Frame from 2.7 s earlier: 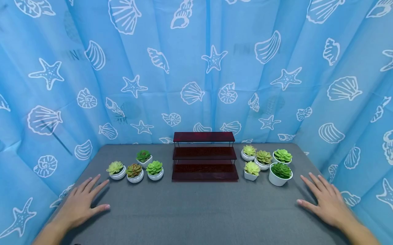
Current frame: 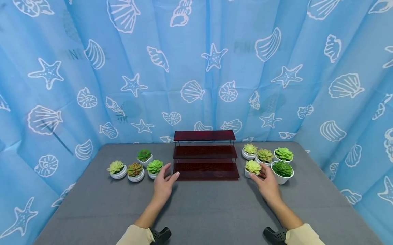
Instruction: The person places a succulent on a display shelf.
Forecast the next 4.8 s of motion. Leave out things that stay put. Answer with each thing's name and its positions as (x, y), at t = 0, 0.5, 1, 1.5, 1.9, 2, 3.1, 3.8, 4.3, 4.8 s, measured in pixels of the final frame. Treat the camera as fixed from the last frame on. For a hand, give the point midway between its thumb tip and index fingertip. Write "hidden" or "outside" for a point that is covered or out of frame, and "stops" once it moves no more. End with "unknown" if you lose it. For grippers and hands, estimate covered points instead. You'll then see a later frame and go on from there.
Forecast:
pale green succulent in small angular white pot: (252, 169) (252, 168) (250, 170) (246, 160) (241, 147) (240, 143) (228, 130) stops
right hand: (259, 168) (259, 170) (257, 169) (253, 159) (248, 147) (247, 142) (235, 128) (235, 129) (239, 137) (251, 149)

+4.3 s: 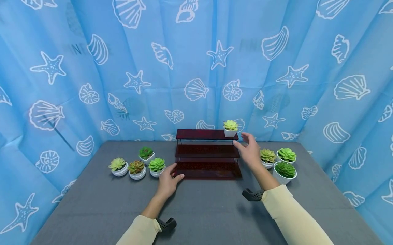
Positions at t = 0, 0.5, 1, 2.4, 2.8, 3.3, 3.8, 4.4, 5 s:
dark green succulent in large round white pot: (285, 172) (285, 172) (285, 172) (283, 173) (280, 174) (267, 171) (246, 168) (224, 154) (213, 147)
right hand: (242, 137) (255, 149) (283, 158) (292, 169) (288, 170) (275, 168) (253, 164) (230, 152) (218, 143)

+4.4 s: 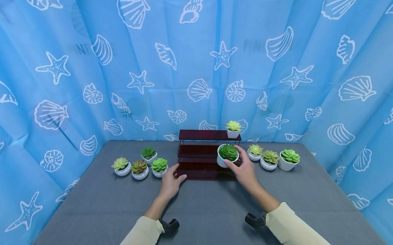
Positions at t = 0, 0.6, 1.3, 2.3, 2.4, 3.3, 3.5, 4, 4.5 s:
dark green succulent in large round white pot: (227, 155) (216, 147) (213, 146) stops
right hand: (233, 153) (221, 144) (219, 141) (238, 148) (242, 151) (275, 159) (277, 159) (277, 158) (276, 161)

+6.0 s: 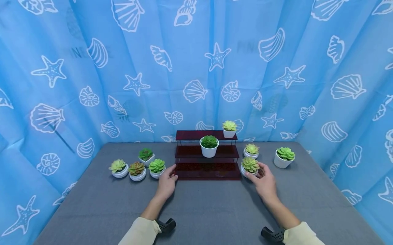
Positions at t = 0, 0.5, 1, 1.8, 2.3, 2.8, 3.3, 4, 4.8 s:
olive green succulent in low ribbed white pot: (249, 167) (233, 166) (223, 166) (207, 167) (194, 165) (186, 164) stops
right hand: (256, 168) (239, 167) (229, 166) (212, 166) (199, 165) (191, 164) (191, 164) (202, 162) (240, 157)

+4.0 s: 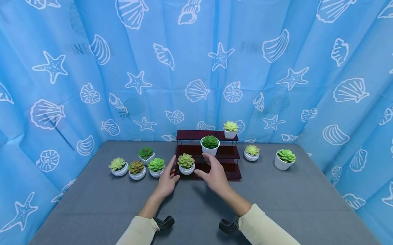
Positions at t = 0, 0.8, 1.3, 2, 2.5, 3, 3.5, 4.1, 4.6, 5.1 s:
bright green succulent in tall round white pot: (285, 159) (285, 159) (285, 159) (285, 159) (286, 158) (286, 159) (285, 164) (269, 162) (250, 150) (236, 146)
right hand: (203, 162) (241, 158) (267, 151) (288, 148) (293, 153) (292, 157) (290, 162) (274, 160) (253, 148) (241, 144)

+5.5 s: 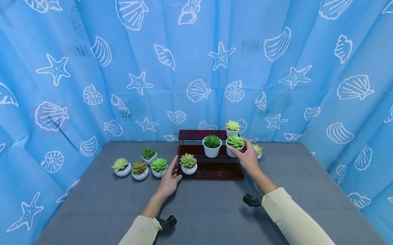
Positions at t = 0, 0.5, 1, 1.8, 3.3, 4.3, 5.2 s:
yellow-green succulent in low round white pot: (258, 151) (258, 151) (258, 151) (254, 151) (249, 166) (233, 166) (233, 166)
right hand: (240, 143) (245, 143) (260, 145) (260, 150) (255, 166) (239, 166) (243, 166)

